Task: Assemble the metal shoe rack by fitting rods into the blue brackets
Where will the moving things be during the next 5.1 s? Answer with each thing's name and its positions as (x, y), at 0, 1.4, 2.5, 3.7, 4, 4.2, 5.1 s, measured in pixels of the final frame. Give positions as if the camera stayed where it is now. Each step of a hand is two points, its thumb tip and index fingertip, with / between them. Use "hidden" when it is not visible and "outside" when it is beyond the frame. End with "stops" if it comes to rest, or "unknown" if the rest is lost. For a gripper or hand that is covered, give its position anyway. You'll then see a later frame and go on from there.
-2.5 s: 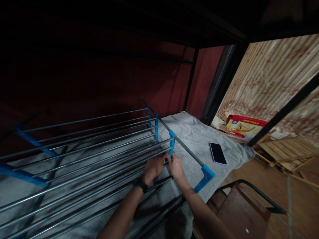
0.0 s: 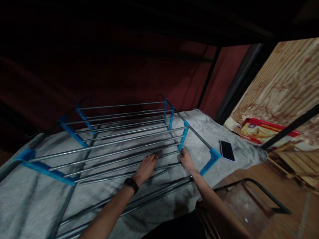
metal shoe rack frame with blue brackets: (132, 146) (134, 144) (131, 149) (139, 144) (139, 143) (139, 144) (132, 149)
metal rod: (129, 163) (130, 161) (132, 161) stops
left hand: (153, 164)/(159, 158) (163, 157)/(164, 154) (167, 157)/(167, 156) (166, 154)/(166, 155) (167, 154)/(166, 156) (167, 153)/(166, 155) (165, 157)/(163, 158)

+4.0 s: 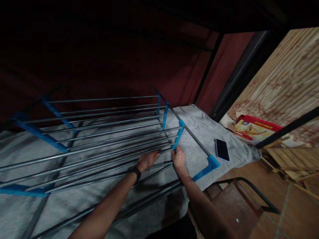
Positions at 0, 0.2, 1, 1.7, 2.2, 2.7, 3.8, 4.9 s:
metal shoe rack frame with blue brackets: (127, 145) (126, 145) (118, 151) (120, 152) (119, 152) (117, 155) (116, 158) (116, 158)
metal rod: (121, 165) (120, 165) (120, 166) (121, 166) (120, 165) (117, 172) (117, 164) (117, 164)
metal rod: (119, 176) (119, 176) (119, 176) (119, 176) (119, 176) (119, 176) (121, 175) (127, 192)
left hand: (159, 155)/(158, 157) (159, 154)/(159, 156) (156, 159)/(155, 159) (157, 161)/(154, 159) (149, 161)/(148, 161) (147, 174)/(149, 173) (126, 204)/(130, 194) (120, 229)/(131, 207)
right hand: (174, 152)/(174, 149) (174, 152)/(174, 149) (174, 152)/(176, 150) (174, 152)/(176, 150) (174, 152)/(176, 150) (174, 156)/(177, 149) (171, 173)/(167, 165) (170, 192)/(165, 183)

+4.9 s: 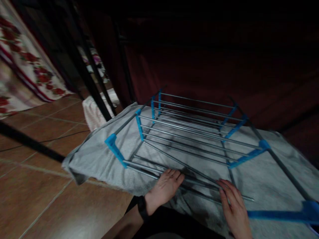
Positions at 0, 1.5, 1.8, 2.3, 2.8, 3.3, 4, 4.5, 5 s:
metal shoe rack frame with blue brackets: (184, 141) (189, 139) (189, 139) (189, 138) (190, 136) (189, 138) (181, 142) stops
metal rod: (172, 185) (177, 183) (178, 181) (178, 182) (177, 181) (178, 180) (173, 186) (170, 186) (169, 183)
left hand: (174, 185)/(183, 178) (189, 187)/(190, 187) (191, 187)/(192, 188) (183, 183)/(197, 181) (185, 183)/(197, 182) (189, 185)/(199, 184) (154, 185)/(160, 180) (133, 167)/(133, 165) (125, 164)/(121, 158)
right hand: (221, 195)/(217, 184) (246, 218)/(244, 210) (246, 215)/(245, 207) (255, 211)/(255, 206) (255, 211)/(253, 206) (256, 210)/(252, 205) (195, 214)/(188, 207) (177, 202)/(168, 194) (171, 185)/(167, 178)

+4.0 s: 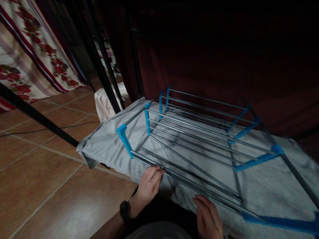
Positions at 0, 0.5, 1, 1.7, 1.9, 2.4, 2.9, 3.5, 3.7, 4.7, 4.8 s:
metal rod: (179, 178) (179, 178) (179, 178) (179, 178) (179, 178) (179, 178) (173, 172) (176, 173) stops
left hand: (159, 177)/(165, 173) (140, 157)/(140, 156) (133, 155)/(130, 149) (132, 153)/(133, 150) (133, 153)/(133, 150) (141, 174)/(144, 169) (182, 184)/(191, 183) (188, 184)/(193, 183) stops
right hand: (197, 209)/(191, 201) (180, 195)/(172, 187) (175, 179)/(171, 172) (176, 179)/(171, 172) (177, 179)/(172, 172) (192, 197)/(189, 186) (198, 189)/(197, 184) (251, 227)/(257, 220) (249, 220)/(253, 211) (249, 218)/(247, 211) (249, 217)/(247, 212)

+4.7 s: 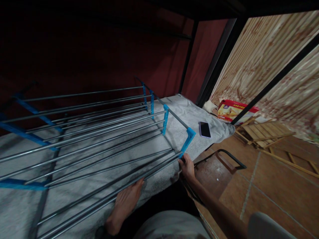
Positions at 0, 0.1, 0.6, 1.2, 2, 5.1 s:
metal rod: (124, 187) (124, 187) (123, 188) (122, 188) (122, 189) (118, 195)

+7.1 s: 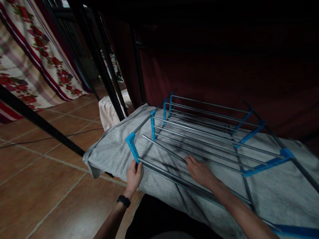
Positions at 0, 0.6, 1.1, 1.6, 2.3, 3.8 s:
metal shoe rack frame with blue brackets: (195, 143) (197, 144) (199, 146) (201, 148) stops
metal rod: (190, 163) (202, 169) (207, 169) (197, 173) (196, 172) (194, 171)
left hand: (141, 163)/(141, 162) (141, 164)/(140, 160) (131, 155)/(126, 145) (133, 148)/(129, 137) (132, 147)/(129, 137) (130, 147)/(128, 138)
right hand: (191, 167)/(184, 163) (207, 175)/(191, 161) (219, 178)/(198, 162) (212, 181)/(194, 167) stops

